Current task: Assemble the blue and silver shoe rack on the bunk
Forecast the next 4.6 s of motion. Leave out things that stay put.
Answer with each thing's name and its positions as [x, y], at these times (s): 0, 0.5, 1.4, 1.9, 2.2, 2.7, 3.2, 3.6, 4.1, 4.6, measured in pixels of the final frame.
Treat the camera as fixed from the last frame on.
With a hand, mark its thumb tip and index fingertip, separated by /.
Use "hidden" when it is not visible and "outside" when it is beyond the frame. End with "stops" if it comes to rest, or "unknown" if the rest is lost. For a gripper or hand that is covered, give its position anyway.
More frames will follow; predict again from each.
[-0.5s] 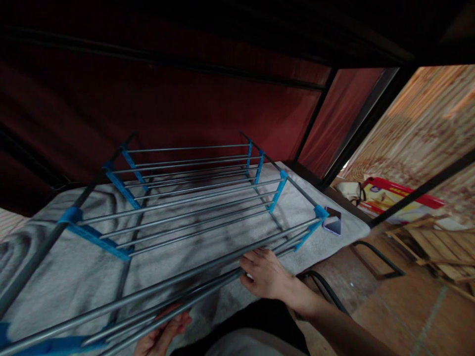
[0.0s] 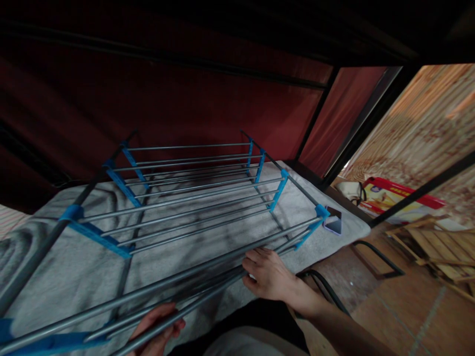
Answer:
blue and silver shoe rack: [194, 218] [194, 218] [194, 218] [194, 218] [194, 218] [194, 218] [194, 218] [192, 225] [189, 226] [188, 227]
silver metal rod: [223, 285] [210, 286] [214, 287] [217, 285] [219, 280] [213, 281] [218, 278] [215, 283] [211, 287] [213, 289]
right hand: [244, 277]/[248, 275] [247, 269]/[249, 270] [239, 277]/[218, 277] [234, 280]/[217, 276] [237, 280]/[218, 276] [234, 281]/[212, 279] [236, 279]/[221, 277] [232, 281]/[219, 277] [178, 316]/[157, 305] outside/[53, 348]

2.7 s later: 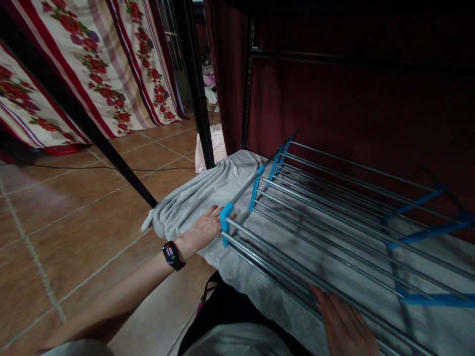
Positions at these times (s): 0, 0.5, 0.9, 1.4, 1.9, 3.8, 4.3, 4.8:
blue and silver shoe rack: [332, 233] [332, 233] [331, 232] [333, 231] [329, 231] [309, 205] [317, 212] [324, 220]
silver metal rod: [308, 289] [307, 289] [307, 291] [312, 295] [308, 297] [295, 268] hidden hidden
left hand: [220, 222]/[235, 220] [225, 223]/[233, 224] [226, 207]/[236, 224] [220, 202]/[235, 223] [218, 204]/[231, 218] [218, 192]/[219, 225] [228, 198]/[233, 226] [236, 202]/[241, 230]
right hand: [328, 314]/[313, 288] [326, 313]/[311, 292] [327, 312]/[312, 291] [278, 282]/[269, 258] [230, 237]/[226, 225] [242, 241]/[238, 238] [239, 234]/[236, 239] unknown

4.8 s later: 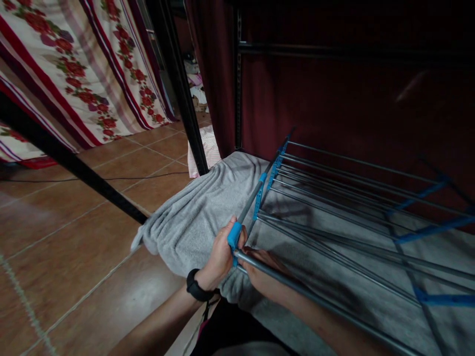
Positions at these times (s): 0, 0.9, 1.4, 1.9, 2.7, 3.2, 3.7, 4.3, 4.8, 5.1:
blue and silver shoe rack: [334, 233] [338, 238] [349, 246] [353, 250] [350, 243] [350, 243] [349, 246] [344, 243] stops
silver metal rod: hidden hidden [330, 325] hidden hidden hidden hidden [332, 313] [337, 312] [339, 315]
left hand: [233, 217]/[242, 250] [238, 219]/[247, 252] [234, 219]/[246, 252] [233, 218]/[250, 246] [238, 219]/[245, 242] [239, 220]/[246, 247] [228, 218]/[247, 239] [241, 236]/[248, 248] [240, 233]/[241, 248] [239, 230]/[240, 248]

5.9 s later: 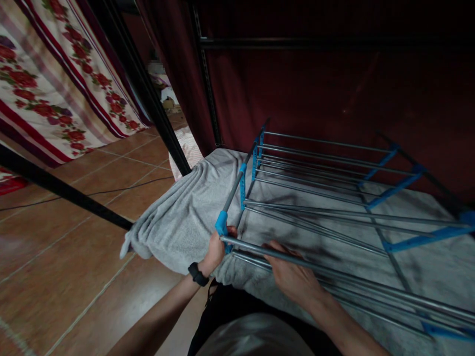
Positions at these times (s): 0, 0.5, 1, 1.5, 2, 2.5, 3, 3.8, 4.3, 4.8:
left hand: [226, 221]/[233, 237] [230, 223]/[235, 240] [211, 208]/[223, 207] [221, 208]/[230, 208] [222, 209]/[226, 209] [223, 211]/[226, 212] [222, 210]/[225, 210] [223, 210]/[229, 214] [225, 212]/[231, 213] [225, 210]/[238, 213]
right hand: [273, 258]/[260, 253] [270, 270]/[250, 253] [262, 271]/[254, 244] unknown

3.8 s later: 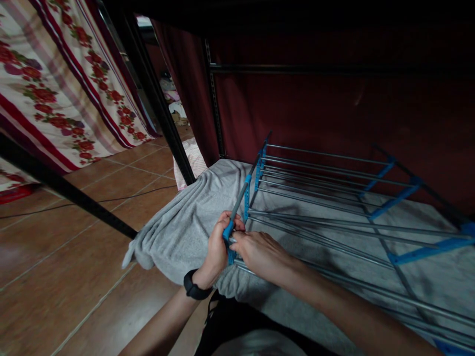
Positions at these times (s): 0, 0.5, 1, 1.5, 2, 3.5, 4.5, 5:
left hand: [230, 219]/[235, 223] [232, 221]/[237, 222] [232, 219]/[243, 222] [233, 222]/[243, 232] [232, 221]/[242, 235] unknown
right hand: [231, 247]/[234, 247] [231, 247]/[235, 246] [259, 280]/[250, 261] [262, 262]/[257, 263] [259, 261]/[253, 257] [264, 271]/[259, 268] stops

